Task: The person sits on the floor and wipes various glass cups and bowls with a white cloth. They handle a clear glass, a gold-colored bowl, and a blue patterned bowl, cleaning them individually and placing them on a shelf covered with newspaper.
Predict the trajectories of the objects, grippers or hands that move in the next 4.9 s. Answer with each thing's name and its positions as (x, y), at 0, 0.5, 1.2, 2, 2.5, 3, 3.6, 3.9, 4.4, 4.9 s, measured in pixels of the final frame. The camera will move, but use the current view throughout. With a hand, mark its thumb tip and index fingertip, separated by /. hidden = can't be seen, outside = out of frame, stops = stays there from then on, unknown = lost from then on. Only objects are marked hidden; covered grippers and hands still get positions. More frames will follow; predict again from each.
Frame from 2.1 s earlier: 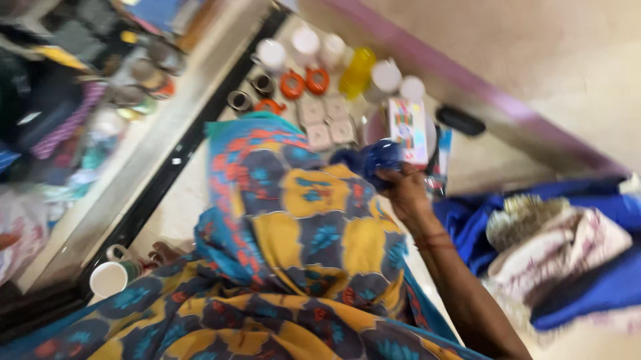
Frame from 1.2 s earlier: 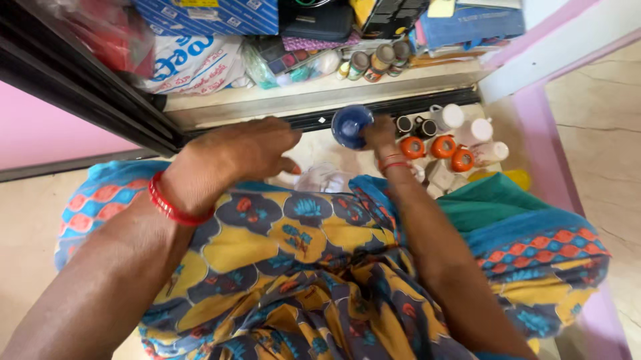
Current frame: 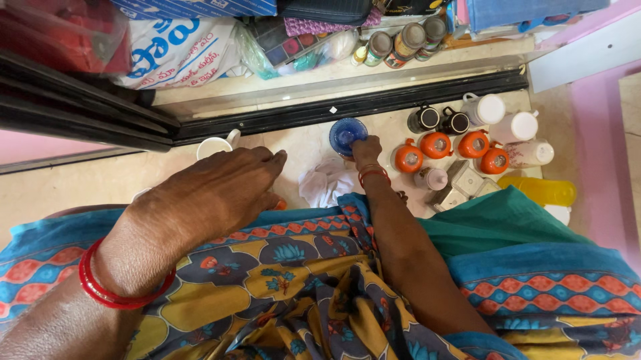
blue patterned glass bowl: (349, 136) (350, 135) (347, 138) (343, 115) (259, 126) (217, 101) (229, 94) (231, 98) (241, 108) (248, 117)
white cloth: (327, 185) (327, 185) (327, 185) (327, 185) (327, 185) (325, 195) (319, 207) (307, 194) (269, 119) (247, 189)
left hand: (278, 203)/(278, 158) (275, 204)/(279, 158) (279, 204)/(279, 162) (289, 126)/(270, 93) (209, 82)/(263, 75) (121, 57)/(218, 42) (159, 56)/(225, 48) (183, 56)/(219, 57) (223, 67)/(240, 64) (230, 81)/(245, 88)
right hand: (354, 142)/(361, 137) (356, 142)/(363, 137) (364, 139)/(371, 134) (358, 117)/(364, 119) (278, 113)/(294, 105) (309, 199)/(299, 174) (319, 206)/(315, 200) (317, 179)/(309, 172) (261, 132)/(247, 103) (256, 133)/(247, 106)

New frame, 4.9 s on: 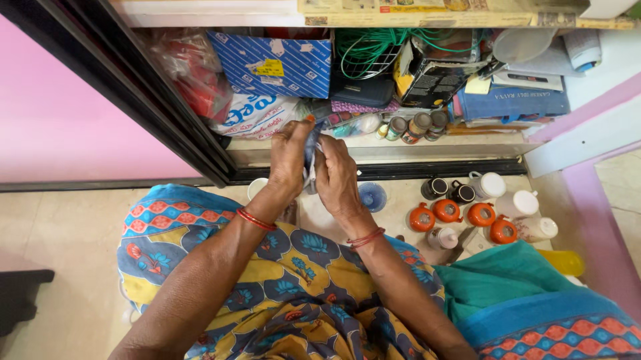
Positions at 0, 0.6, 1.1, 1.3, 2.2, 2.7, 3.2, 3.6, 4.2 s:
blue patterned glass bowl: (312, 145) (321, 147) (324, 141) (325, 140) (319, 150) (329, 145) (343, 135) (343, 138) (343, 143)
white cloth: (312, 180) (315, 196) (312, 175) (311, 195) (312, 176) (314, 200) (353, 176) (394, 155) (345, 177)
left hand: (307, 122)/(313, 128) (314, 126)/(320, 133) (319, 123)/(317, 122) (323, 122)/(326, 133) (318, 125)/(331, 133) (311, 112)/(333, 120) (321, 119)/(331, 121) (315, 129)/(328, 128) (333, 137)/(332, 142)
right hand: (320, 152)/(317, 135) (326, 151)/(313, 139) (314, 160)/(316, 142) (329, 147)/(322, 147) (305, 173)/(314, 148) (323, 149)/(322, 137) (380, 123)/(375, 117) (336, 140)/(337, 115) (364, 127)/(357, 121)

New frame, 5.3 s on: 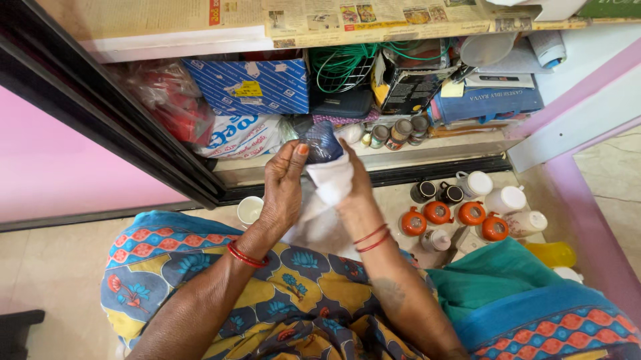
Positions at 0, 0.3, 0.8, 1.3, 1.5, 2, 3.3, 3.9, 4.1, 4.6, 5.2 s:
blue patterned glass bowl: (322, 145) (319, 143) (308, 144) (307, 142) (305, 144) (306, 150) (297, 162) (301, 166) (298, 163) (297, 160) (334, 91)
white cloth: (329, 182) (317, 180) (322, 169) (311, 165) (326, 167) (321, 193) (302, 185) (299, 211) (298, 211) (296, 212) (344, 107)
left hand: (305, 145)/(320, 148) (296, 144)/(310, 145) (287, 143)/(301, 141) (286, 140)/(299, 142) (281, 138)/(295, 139) (271, 132)/(290, 125) (289, 136)/(304, 140) (291, 136)/(307, 140) (289, 136)/(306, 141) (288, 133)/(307, 137) (327, 50)/(344, 58)
right hand: (343, 141)/(330, 138) (344, 149)/(333, 146) (329, 146)/(333, 133) (318, 154)/(319, 140) (338, 140)/(340, 131) (327, 139)/(324, 133) (298, 168)/(297, 157) (305, 166)/(303, 151) (296, 169)/(294, 155) (300, 165)/(294, 149) (338, 94)/(337, 74)

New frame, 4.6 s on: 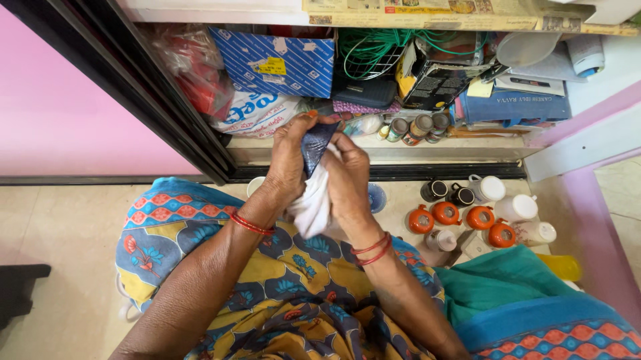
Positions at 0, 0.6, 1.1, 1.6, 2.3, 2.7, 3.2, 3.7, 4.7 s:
blue patterned glass bowl: (319, 146) (365, 76) (407, 62) (398, 66) (377, 69) (379, 70) (394, 84) (398, 84) (388, 80)
white cloth: (314, 200) (376, 94) (368, 145) (356, 141) (366, 141) (341, 154) (377, 138) (370, 141) (386, 130)
left hand: (312, 117)/(331, 124) (364, 32)/(380, 42) (413, 12)/(423, 36) (405, 32)/(410, 41) (386, 22)/(393, 39) (384, 31)/(391, 52) (395, 49)/(399, 66) (400, 40)/(402, 61) (393, 36)/(402, 49)
right hand: (321, 152)/(317, 134) (370, 80)/(373, 58) (408, 77)/(400, 58) (404, 76)/(387, 71) (380, 97)/(375, 77) (370, 101)/(366, 80) (385, 95)/(392, 80) (385, 92)/(389, 79) (413, 80)/(427, 68)

